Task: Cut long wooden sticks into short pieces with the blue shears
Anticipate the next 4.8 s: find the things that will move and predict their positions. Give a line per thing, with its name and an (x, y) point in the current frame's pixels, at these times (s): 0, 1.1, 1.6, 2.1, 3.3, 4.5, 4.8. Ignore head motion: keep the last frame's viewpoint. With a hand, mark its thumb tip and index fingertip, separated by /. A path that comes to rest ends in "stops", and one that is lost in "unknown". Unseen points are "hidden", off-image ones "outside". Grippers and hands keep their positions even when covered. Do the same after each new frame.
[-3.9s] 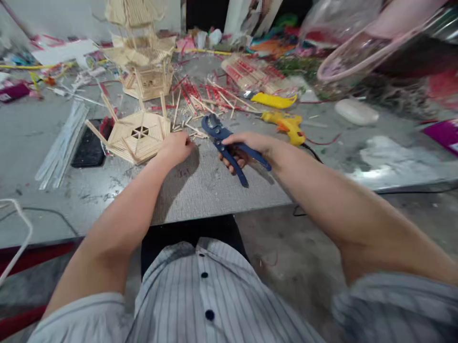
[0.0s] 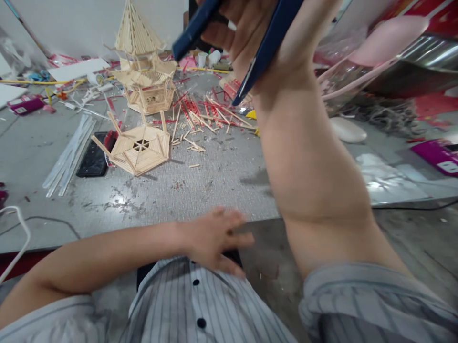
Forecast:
blue shears: (250, 24) (231, 95) (215, 106) (232, 93) (252, 114) (250, 108) (276, 101)
long wooden stick: hidden hidden hidden hidden (193, 114) (217, 162) (213, 144)
left hand: (240, 262)/(246, 229) (190, 153)/(195, 148) (191, 154)/(196, 152) (189, 151)/(193, 143) (183, 142)/(185, 144) (198, 165)/(195, 166) (193, 157)/(192, 161)
right hand: outside (232, 107)/(231, 108) (209, 110)/(212, 111) (228, 103)/(225, 106) (237, 122)/(225, 127) (230, 130)/(232, 127) (237, 124)/(241, 120)

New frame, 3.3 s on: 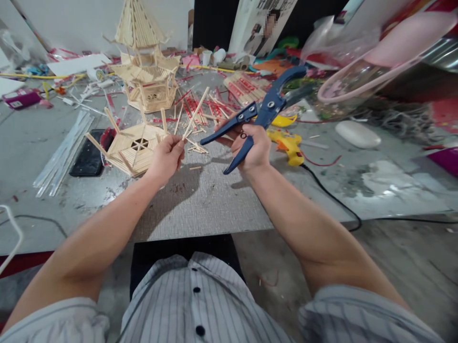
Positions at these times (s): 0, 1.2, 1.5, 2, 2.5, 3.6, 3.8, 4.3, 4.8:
blue shears: (260, 114) (258, 109) (288, 100) (242, 127) (237, 129) (218, 135) (216, 138) (211, 144) (210, 148)
long wooden stick: (195, 113) (219, 165) (216, 146) (222, 126) (216, 129) (186, 104) (191, 100) (213, 110) (219, 118)
short wooden stick piece: (195, 169) hidden hidden (203, 156) (204, 159) hidden hidden hidden hidden
left hand: (183, 143)/(186, 145) (199, 168)/(196, 169) (194, 159)/(193, 163) (205, 155)/(202, 161) (210, 158)/(206, 165) (185, 142)/(186, 147) (187, 142)/(187, 147) (196, 148)/(195, 158) (194, 153)/(192, 162)
right hand: (244, 122)/(230, 128) (235, 131)/(237, 129) (243, 126)/(248, 121) (207, 153)/(212, 150) (207, 158)/(212, 154) (219, 155)/(220, 133) (220, 157)/(217, 134) (219, 160)/(210, 139) (217, 163)/(210, 143)

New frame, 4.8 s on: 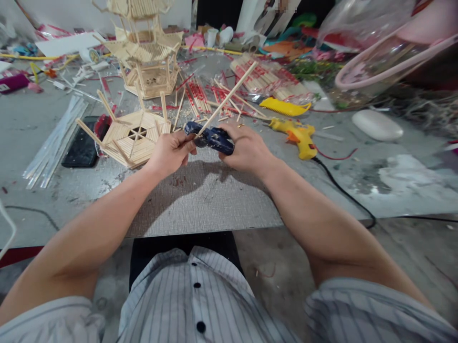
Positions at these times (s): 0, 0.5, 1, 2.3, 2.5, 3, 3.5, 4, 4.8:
blue shears: (213, 137) (213, 138) (212, 138) (223, 161) (226, 170) (224, 171) (221, 171) (221, 171) (224, 159)
long wooden stick: (225, 101) (227, 100) (225, 98) (214, 123) (217, 133) (214, 136) (213, 135) (214, 133) hidden
left hand: (195, 143)/(193, 153) (196, 143)/(193, 154) (197, 144)/(193, 154) (197, 146)/(193, 160) (196, 153)/(190, 160) (193, 158)/(187, 158) (193, 161)/(186, 159) (191, 159)/(184, 159) (191, 157)/(183, 159)
right hand: (220, 154)/(213, 132) (221, 154)/(214, 136) (221, 155)/(214, 137) (205, 147)/(228, 171) (207, 146)/(225, 175) (202, 145)/(219, 174) (197, 146)/(218, 175) (198, 147)/(220, 178) (223, 131)/(221, 171)

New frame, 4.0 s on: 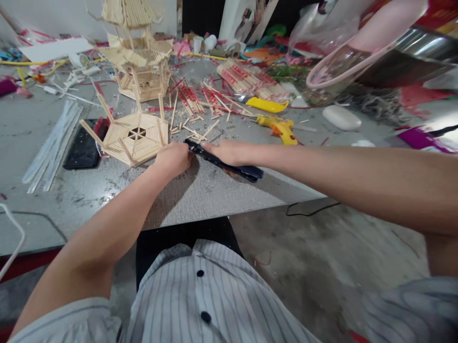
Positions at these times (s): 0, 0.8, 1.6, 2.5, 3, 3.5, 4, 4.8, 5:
blue shears: (220, 162) (222, 151) (237, 135) (188, 99) (179, 109) (165, 92) (165, 91) (251, 90) (254, 93)
long wooden stick: (174, 109) (174, 109) (174, 109) (174, 109) (174, 109) hidden hidden (221, 72) (230, 73)
short wooden stick piece: hidden hidden (195, 142) hidden hidden hidden hidden (183, 143) hidden
left hand: (192, 154)/(183, 156) (191, 153)/(183, 156) (202, 162)/(196, 158) (208, 173)/(206, 170) (207, 172)/(206, 169) (206, 171)/(203, 169) (206, 170)/(204, 169) (189, 140)/(190, 141) (195, 142)/(192, 137)
right hand: (198, 141)/(220, 169) (219, 126)/(220, 162) (244, 118)/(221, 149) (189, 123)/(191, 116) (183, 130)/(187, 123) (175, 112)/(177, 102) (175, 113)/(174, 107) (217, 106)/(224, 105) (222, 102)/(227, 105)

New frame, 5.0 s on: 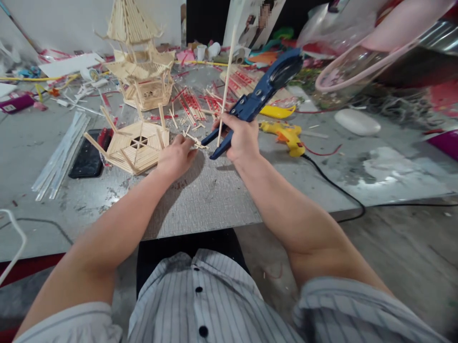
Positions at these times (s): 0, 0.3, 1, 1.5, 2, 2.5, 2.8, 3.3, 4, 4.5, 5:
blue shears: (253, 103) (248, 106) (238, 111) (228, 114) (227, 116) (225, 118) (228, 114) (240, 106) (256, 99) (246, 104) (241, 109)
long wooden stick: (227, 84) (222, 91) (209, 95) (191, 107) (190, 112) (184, 110) (214, 97) (224, 104) (243, 95) (232, 101) (226, 108)
left hand: (194, 151)/(192, 146) (199, 154)/(192, 152) (194, 147)/(192, 153) (202, 151)/(197, 157) (201, 149)/(194, 152) (203, 153)/(199, 156) (194, 147)/(191, 150) (198, 151)/(196, 152) (205, 171)/(210, 163) (194, 163)/(192, 164) unknown
right hand: (220, 113)/(226, 115) (215, 117)/(222, 116) (205, 125)/(214, 123) (197, 135)/(205, 129) (196, 135)/(206, 128) (196, 137)/(203, 131) (199, 134)/(203, 132) (204, 124)/(212, 127) (223, 111)/(229, 116) (214, 118)/(221, 120) (211, 122)/(218, 123)

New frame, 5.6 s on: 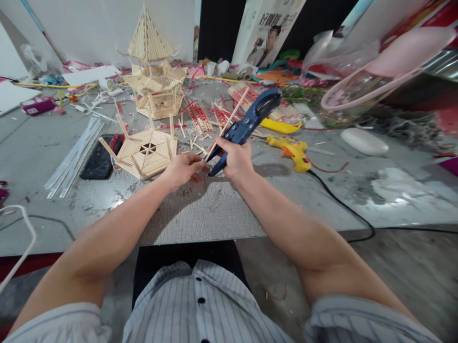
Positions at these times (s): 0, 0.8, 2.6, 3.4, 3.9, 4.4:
blue shears: (243, 127) (239, 128) (201, 152) stops
long wooden stick: (227, 125) (223, 123) (205, 104) (207, 108) (206, 107) (207, 103)
left hand: (206, 163)/(206, 166) (205, 164)/(205, 167) (199, 153)/(199, 160) (200, 154)/(199, 163) stops
right hand: (215, 137)/(222, 138) (210, 139)/(217, 139) (198, 165)/(199, 146) stops

